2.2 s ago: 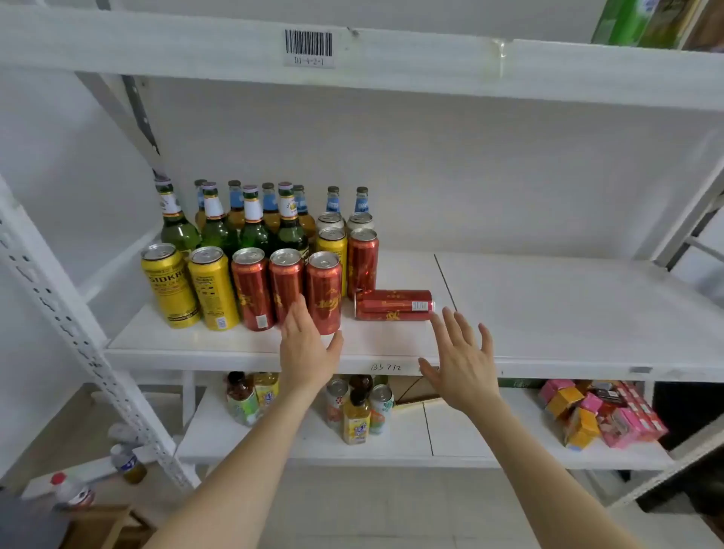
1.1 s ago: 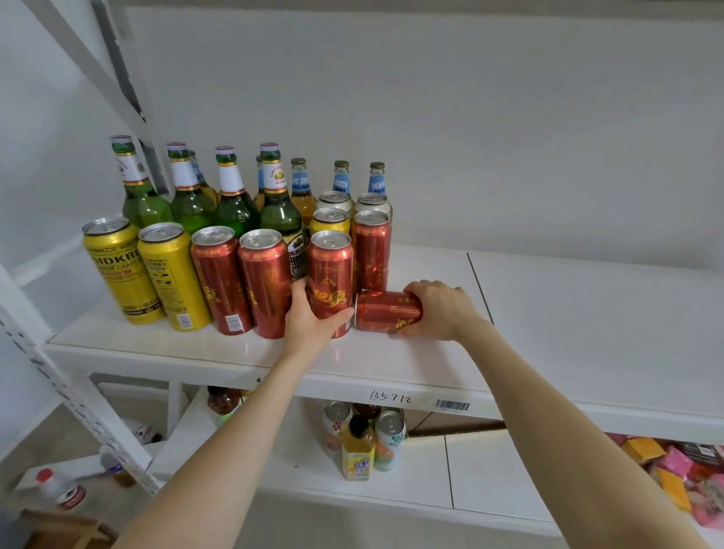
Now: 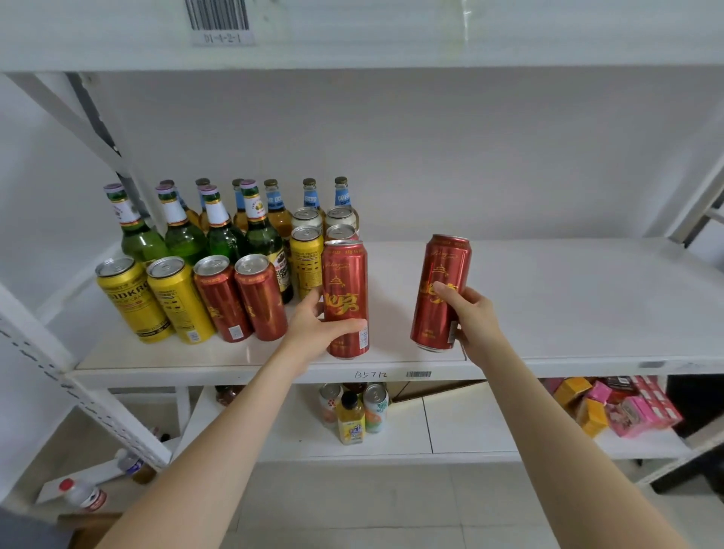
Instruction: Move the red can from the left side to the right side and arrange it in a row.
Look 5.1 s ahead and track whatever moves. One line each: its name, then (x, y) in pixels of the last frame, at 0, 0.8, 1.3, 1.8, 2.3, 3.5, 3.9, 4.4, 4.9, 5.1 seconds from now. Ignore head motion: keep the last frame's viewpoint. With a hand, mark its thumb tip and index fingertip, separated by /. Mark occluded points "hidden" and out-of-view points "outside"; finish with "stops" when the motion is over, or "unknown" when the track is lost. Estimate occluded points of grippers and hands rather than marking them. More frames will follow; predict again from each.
red can: (345, 298) (510, 295) (652, 290) (709, 261) (678, 233) (639, 232) (637, 235) (697, 253) (706, 245) (698, 241)
red can: (441, 292) (599, 298) outside outside outside (684, 223) (679, 218) stops
left hand: (365, 322)/(344, 287) (535, 319)/(504, 285) (687, 317)/(643, 282) outside/(703, 255) (707, 254)/(675, 226) (668, 254)/(639, 228) (655, 264)/(632, 239) (703, 284)/(678, 257) (713, 275)/(696, 249) (705, 271)/(684, 246)
right hand: (432, 288)/(436, 289) (582, 297)/(579, 291) outside outside outside (677, 227)/(673, 220) (710, 236)/(710, 234) outside/(716, 242) outside (723, 241)/(716, 231)

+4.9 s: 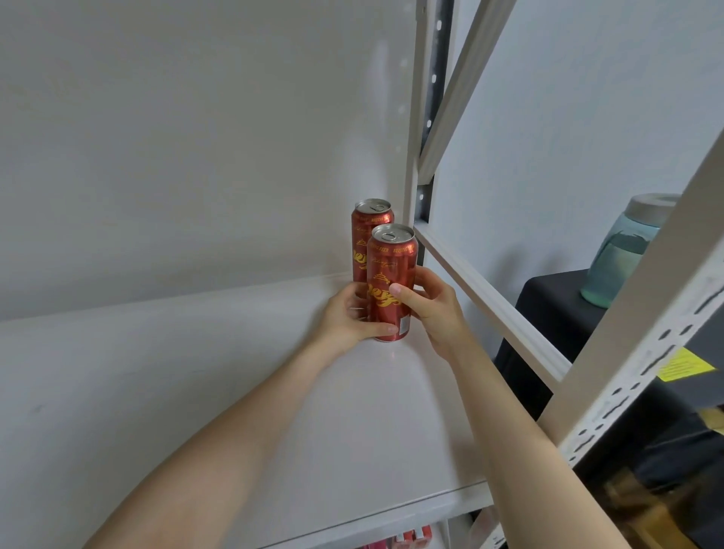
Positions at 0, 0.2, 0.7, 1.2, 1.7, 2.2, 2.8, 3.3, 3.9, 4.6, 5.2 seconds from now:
left hand: (395, 331)/(377, 290) (392, 324)/(373, 285) (389, 318)/(370, 280) (360, 325)/(348, 293) (295, 370)/(282, 306) outside/(73, 481) outside outside outside outside outside
right hand: (391, 287)/(393, 268) (387, 280)/(390, 262) (384, 276)/(388, 258) (402, 277)/(414, 266) (374, 376)/(408, 309) outside/(327, 445) outside outside outside outside outside

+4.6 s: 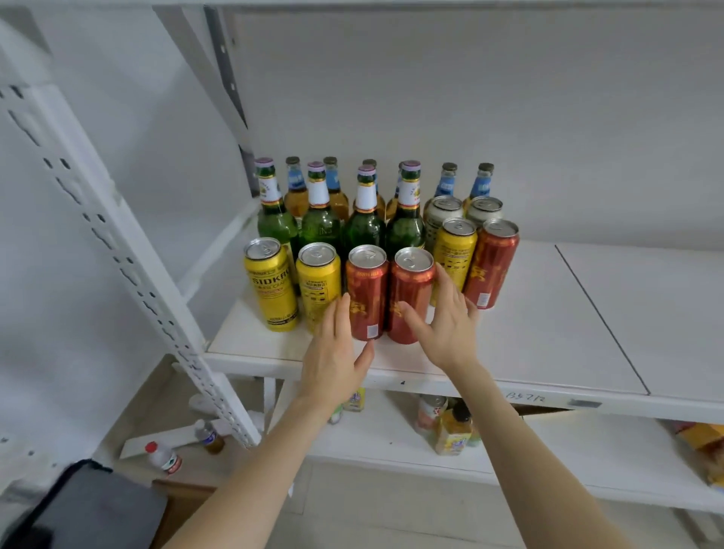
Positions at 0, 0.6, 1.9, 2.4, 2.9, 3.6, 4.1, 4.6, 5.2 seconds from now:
red can: (411, 294) (415, 297) (460, 348) (528, 364) outside outside outside outside outside
red can: (366, 292) (372, 285) (372, 342) (433, 339) (603, 348) outside outside outside outside
left hand: (372, 340)/(344, 294) (383, 315)/(359, 289) (386, 353)/(372, 332) (453, 352)/(434, 324) (626, 361)/(596, 329) outside outside outside outside
right hand: (402, 298)/(434, 266) (406, 293)/(416, 268) (459, 309)/(458, 305) (528, 319)/(519, 319) (717, 327)/(699, 320) outside outside outside outside

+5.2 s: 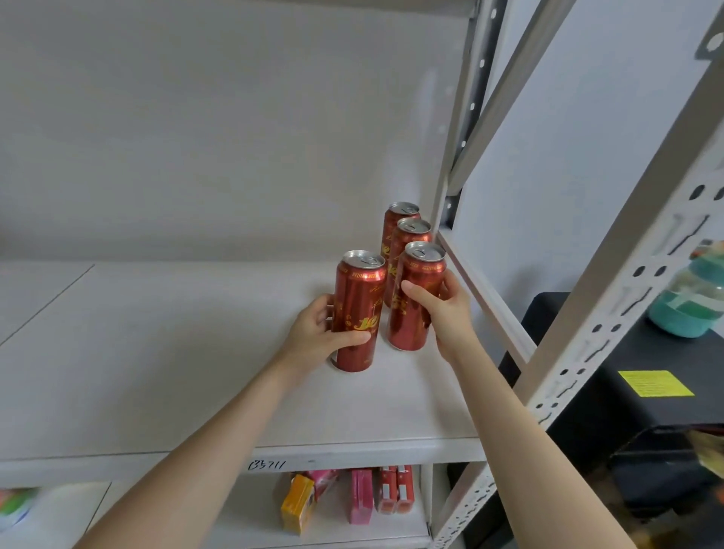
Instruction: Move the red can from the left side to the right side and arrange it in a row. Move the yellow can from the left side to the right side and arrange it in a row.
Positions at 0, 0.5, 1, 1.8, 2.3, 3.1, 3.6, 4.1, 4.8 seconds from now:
red can: (358, 310) (360, 304) (362, 306) (431, 335) (425, 317) stops
left hand: (368, 338)/(355, 304) (372, 333)/(357, 297) (361, 358)/(350, 313) (423, 385)/(412, 338) (419, 365)/(406, 326) (397, 368)/(389, 334) (320, 378)/(318, 328) (190, 444)/(189, 367) outside
right hand: (399, 283)/(417, 263) (401, 278)/(423, 255) (419, 303)/(443, 296) (434, 338)/(439, 312) (427, 316)/(435, 294) (434, 318)/(447, 304) (400, 384)/(443, 341) (292, 451)/(344, 386) outside/(30, 371)

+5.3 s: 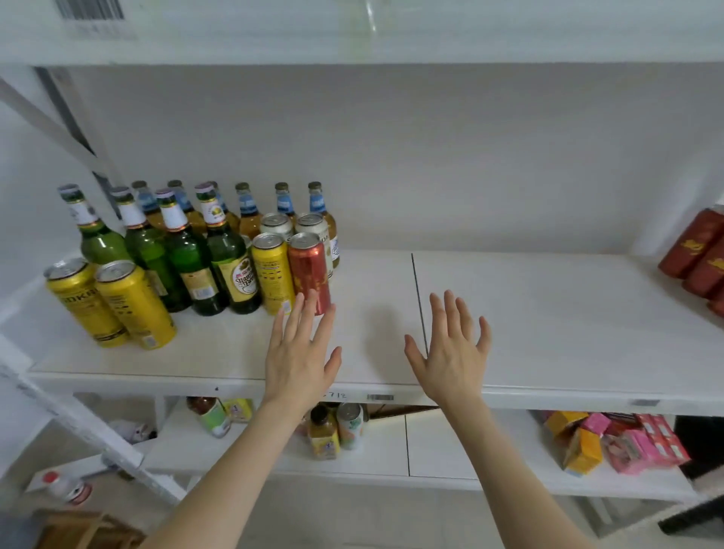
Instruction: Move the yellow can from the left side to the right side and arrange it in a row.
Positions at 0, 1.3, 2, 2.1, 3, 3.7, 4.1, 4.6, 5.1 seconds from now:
yellow can: (136, 304) (136, 304) (133, 302) (129, 301) (144, 310) (200, 349) (310, 344) (556, 348) (697, 304)
yellow can: (87, 302) (87, 302) (105, 301) (103, 301) (87, 313) (139, 355) (252, 339) (439, 327) (574, 288)
left hand: (336, 349)/(325, 304) (70, 335)/(51, 294) (118, 331)/(116, 298) (117, 330)/(113, 296) (99, 332)/(115, 306) (153, 381)/(168, 338) (267, 365)/(264, 323) (455, 353)/(435, 315) (592, 314)/(562, 281)
right hand: (412, 333)/(438, 302) (100, 310)/(160, 275) (124, 309)/(144, 289) (125, 308)/(138, 289) (158, 286)/(173, 288) (222, 308)/(237, 308) (322, 302)/(328, 298) (521, 305)/(514, 300) (641, 278)/(632, 272)

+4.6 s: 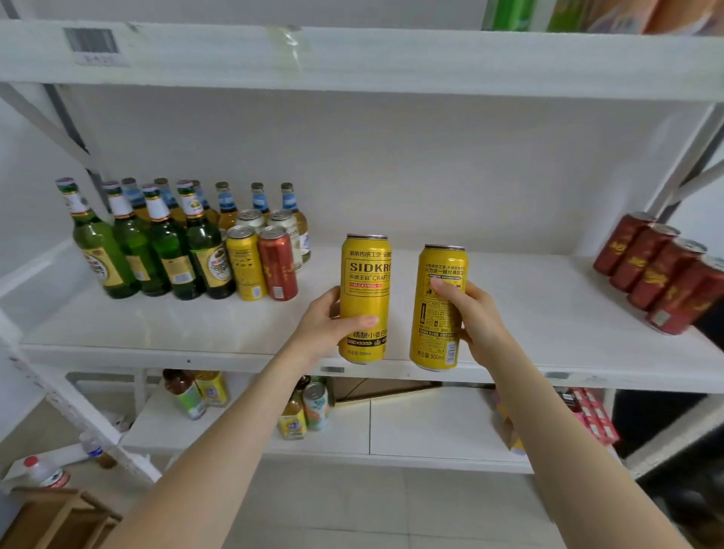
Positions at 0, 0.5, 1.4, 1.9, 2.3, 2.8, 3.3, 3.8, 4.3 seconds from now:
yellow can: (439, 307) (560, 279) (685, 246) (633, 244) (618, 239) (617, 239) (643, 229) stops
yellow can: (365, 298) (488, 270) (614, 249) (574, 246) (563, 245) (561, 250) (572, 257) (623, 270) (613, 260)
left hand: (378, 319)/(366, 290) (495, 292)/(479, 268) (618, 270)/(588, 250) (571, 267)/(560, 245) (561, 267)/(548, 245) (558, 274)/(545, 251) (563, 290)/(546, 265) (614, 301)/(588, 278) (597, 292)/(578, 269)
right hand: (430, 281)/(429, 278) (536, 264)/(533, 260) (631, 246)/(621, 243) (593, 241)/(594, 236) (579, 238)/(585, 231) (583, 245)/(585, 239) (588, 267)/(595, 260) (613, 276)/(615, 263) (610, 262)/(607, 253)

